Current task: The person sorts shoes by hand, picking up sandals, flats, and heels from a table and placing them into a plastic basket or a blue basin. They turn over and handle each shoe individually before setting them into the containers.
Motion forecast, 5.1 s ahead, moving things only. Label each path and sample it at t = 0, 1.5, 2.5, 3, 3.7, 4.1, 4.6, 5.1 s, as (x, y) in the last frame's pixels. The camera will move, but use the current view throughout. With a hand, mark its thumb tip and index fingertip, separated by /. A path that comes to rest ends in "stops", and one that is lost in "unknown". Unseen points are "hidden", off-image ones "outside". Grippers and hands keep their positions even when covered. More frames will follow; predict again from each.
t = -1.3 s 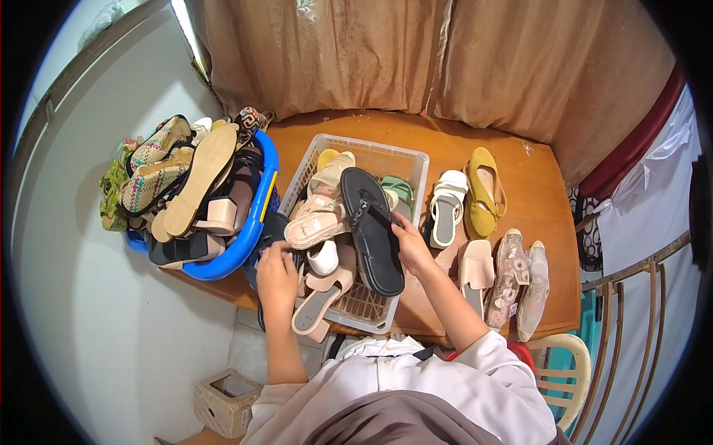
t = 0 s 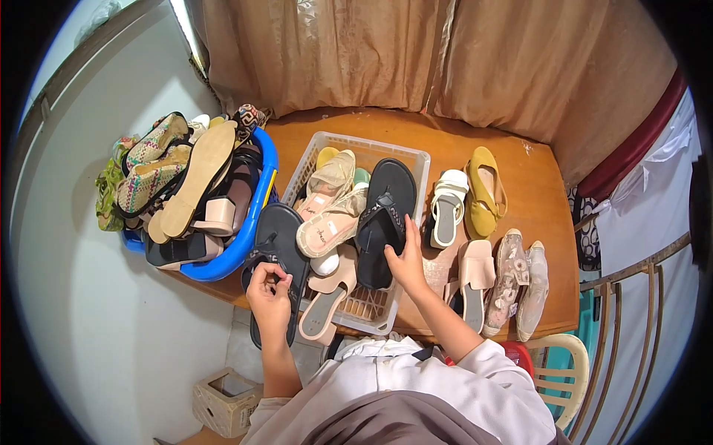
black flip-flop with patterned strap: (384, 222) hidden hidden hidden (381, 262) (381, 262) (381, 262) (384, 227)
black flip-flop with patterned strap: (276, 265) (387, 229) (396, 247) (398, 247) (417, 248) (419, 247) (425, 247) (452, 242)
left hand: (289, 278)/(282, 276) (369, 247)/(352, 221) (369, 239)/(367, 229) (364, 244)/(363, 230) (403, 281)/(397, 229) (373, 247)/(372, 212) (340, 199)/(325, 168) (386, 166)/(372, 156)
right hand: (387, 248)/(409, 215) (412, 246)/(407, 239) (424, 246)/(424, 205) (470, 210)/(481, 178) (444, 259)/(440, 211) (449, 259)/(440, 208) (455, 264)/(453, 213) (485, 228)/(472, 212)

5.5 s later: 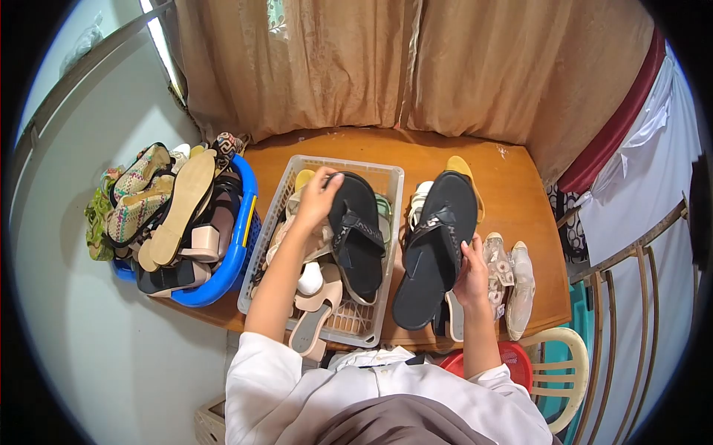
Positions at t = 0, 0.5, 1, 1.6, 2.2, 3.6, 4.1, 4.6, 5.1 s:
black flip-flop with patterned strap: (356, 236) (304, 218) (301, 232) (307, 243) (318, 250) (499, 262) (497, 222) stops
black flip-flop with patterned strap: (437, 249) (430, 225) (413, 212) (396, 233) (395, 237) (515, 229) (512, 203) (510, 205) (514, 212)
left hand: (340, 176)/(339, 177) (224, 227)/(226, 222) (238, 255)/(240, 247) (250, 256)/(253, 247) (272, 263)/(275, 253) (380, 261)/(376, 257) (373, 260)/(372, 257) (360, 251)/(356, 247) (362, 248)/(360, 243)
right hand: (464, 244)/(462, 230) (461, 236)/(458, 222) (437, 232)/(447, 216) (462, 224)/(443, 219) (453, 228)/(444, 219) (521, 233)/(518, 228) (518, 208)/(513, 208) (518, 206)/(513, 204) (509, 214)/(506, 216)

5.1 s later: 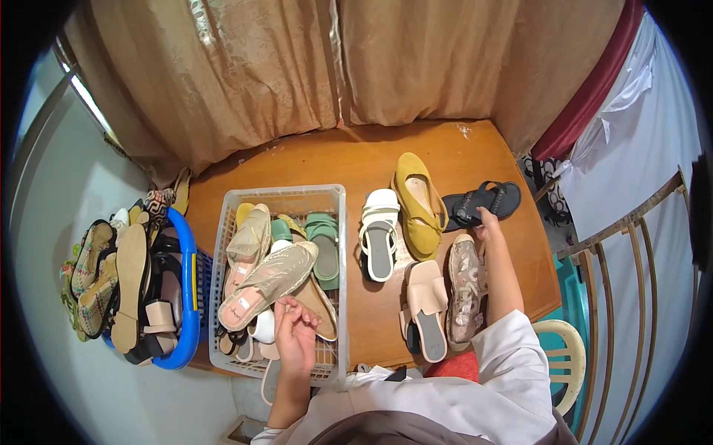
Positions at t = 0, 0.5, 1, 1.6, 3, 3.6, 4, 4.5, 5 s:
beige lace flat mule: (270, 284) (270, 284) (257, 295) (274, 294) (279, 294) (276, 295) (300, 254) (297, 269) (292, 271)
beige lace flat mule: (247, 245) (247, 245) (247, 245) (247, 245) (209, 314) (217, 321) (199, 327) (184, 332) (184, 332)
white lace flat shoe: (262, 326) (262, 326) (262, 326) (262, 326) (262, 326) (262, 326) (262, 326) (250, 319) (225, 315)
left hand: (296, 309)/(293, 304) (250, 321)/(235, 309) (221, 302)/(214, 296) (247, 318)/(244, 310) (237, 340)/(220, 322) (243, 336)/(236, 329) (215, 334)/(207, 329) (260, 331)/(247, 324) (205, 310)/(208, 312)
right hand: (478, 207)/(476, 209) (433, 236)/(431, 234) (319, 334)/(317, 323) (297, 323)/(301, 294) (303, 347)/(279, 327) (303, 336)/(274, 324) (326, 272)/(324, 252) (321, 298)/(301, 276) (318, 310)/(291, 288)

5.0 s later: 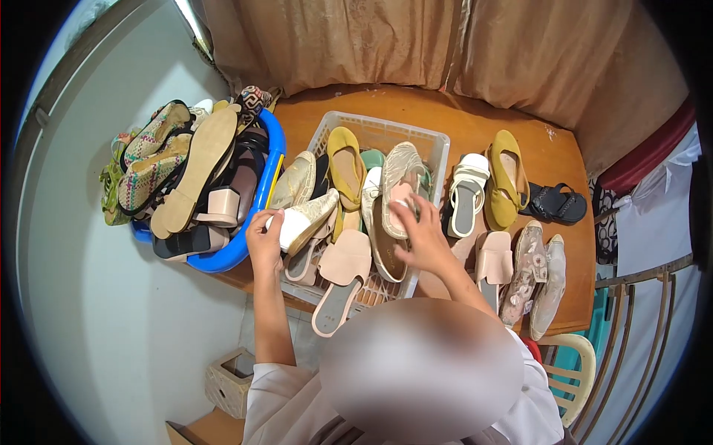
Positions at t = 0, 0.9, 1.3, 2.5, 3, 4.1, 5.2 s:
pale pink block-heel mule: (342, 280) (365, 258) (378, 252) (371, 232) (369, 232) (374, 230) (378, 232)
white lace flat shoe: (305, 220) (303, 234) (306, 259) stops
left hand: (281, 212)/(281, 216) (292, 227)/(290, 228) (349, 252)/(336, 233) (375, 251)/(360, 225) (379, 237)/(328, 209) (382, 235)/(331, 198) (361, 259)/(340, 214)
right hand: (405, 241)/(391, 207) (364, 242)/(363, 220) (379, 262)/(367, 246) (393, 258)/(386, 203) (388, 235)/(385, 204) (394, 222)/(415, 179) (397, 225)/(412, 195)

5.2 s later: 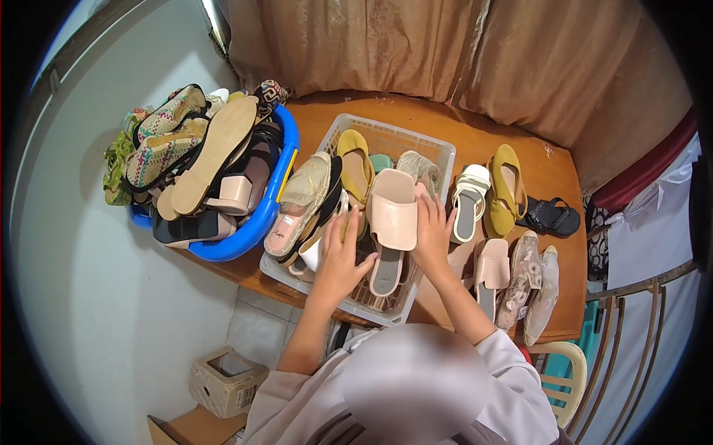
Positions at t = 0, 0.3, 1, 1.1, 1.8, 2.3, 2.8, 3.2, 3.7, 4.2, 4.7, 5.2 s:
pale pink block-heel mule: (300, 268) (300, 268) (304, 258) (305, 257) (309, 249) (307, 253) (307, 249) (310, 248) (310, 248) (334, 264) (331, 244) (358, 202)
left hand: (371, 254)/(356, 208) (298, 277)/(290, 262) (307, 264)/(305, 260) (309, 263)/(306, 258) (313, 250)/(307, 249) (328, 273)/(320, 251) (320, 264)/(316, 257) (319, 263)/(315, 252) (314, 261)/(302, 255) (340, 257)/(321, 265) (303, 254)/(314, 262) (347, 258)/(336, 228)
right hand: (405, 225)/(421, 197) (403, 221)/(415, 196) (388, 235)/(404, 204) (386, 238)/(402, 207) (399, 234)/(403, 211) (399, 235)/(404, 213) (401, 234)/(403, 213) (399, 234)/(403, 214) (399, 234)/(402, 214) (401, 234)/(403, 216) (399, 233)/(402, 215) (397, 250)/(401, 215)

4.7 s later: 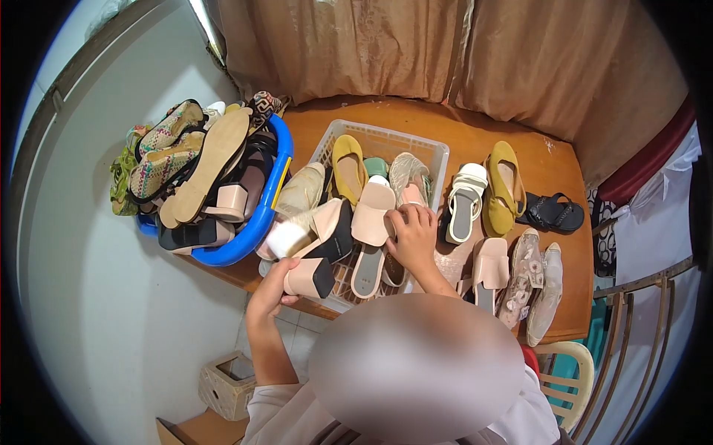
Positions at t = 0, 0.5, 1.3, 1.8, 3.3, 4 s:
pale pink block-heel mule: (317, 247) (339, 205) (396, 217) (396, 220) (380, 225) (383, 221)
left hand: (294, 258)/(306, 265) (335, 261)/(322, 231) (370, 237)/(383, 199) (385, 228)/(357, 194) (374, 227)/(346, 195) (371, 224)/(354, 198)
right hand: (391, 235)/(392, 217) (388, 252)/(390, 217) (396, 265)/(384, 233) (393, 240)/(405, 203) (394, 226)/(394, 186) (398, 219)/(407, 182)

